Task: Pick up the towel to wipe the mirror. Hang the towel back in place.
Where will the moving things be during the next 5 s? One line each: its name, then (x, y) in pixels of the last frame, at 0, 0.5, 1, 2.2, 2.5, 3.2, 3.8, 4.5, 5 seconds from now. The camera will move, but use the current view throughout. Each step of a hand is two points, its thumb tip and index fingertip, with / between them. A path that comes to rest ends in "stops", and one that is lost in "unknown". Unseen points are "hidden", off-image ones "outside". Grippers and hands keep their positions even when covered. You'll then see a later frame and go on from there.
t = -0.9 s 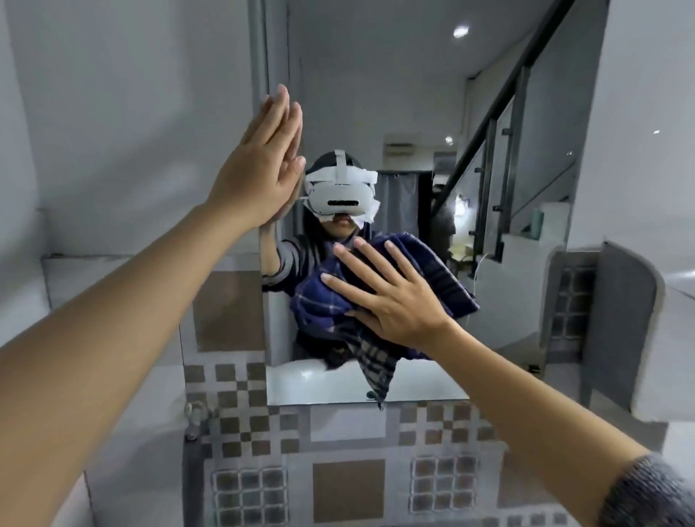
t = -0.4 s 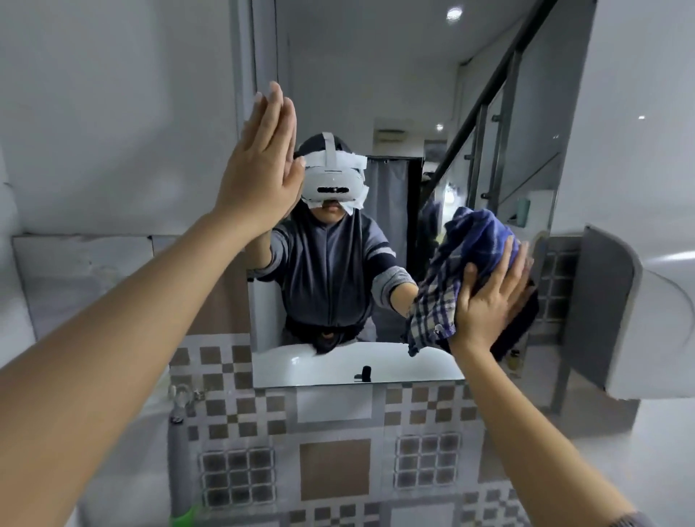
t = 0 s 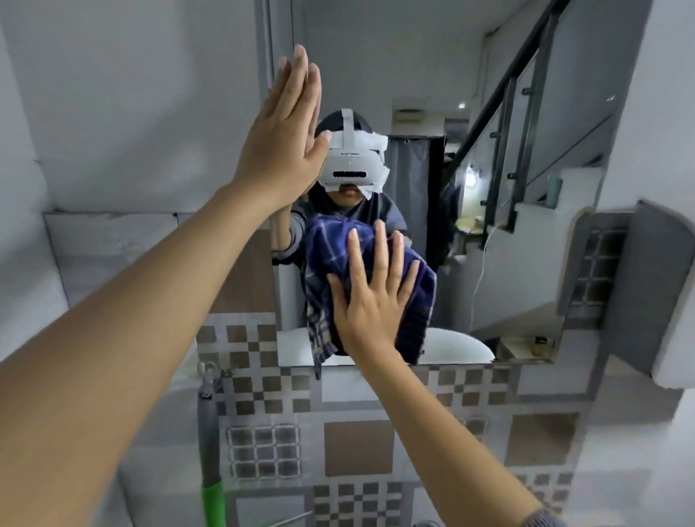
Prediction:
blue plaid towel: (367, 285) (398, 347) (519, 342) (436, 480) outside outside (121, 307) (119, 320) (123, 321)
left hand: (325, 124)/(309, 55) (339, 171)/(324, 118) (478, 303)/(467, 266) (452, 356)/(469, 340) (373, 414)/(390, 388) outside (43, 214)/(51, 204) (83, 236)/(95, 224) (106, 246)/(118, 227)
right hand: (339, 268)/(361, 230) (369, 354)/(347, 325) (500, 328)/(516, 288) (465, 375)/(441, 341) (394, 422)/(385, 413) (227, 454)/(229, 445) (130, 212)/(138, 220) (145, 241)/(147, 246) (133, 240)/(123, 225)

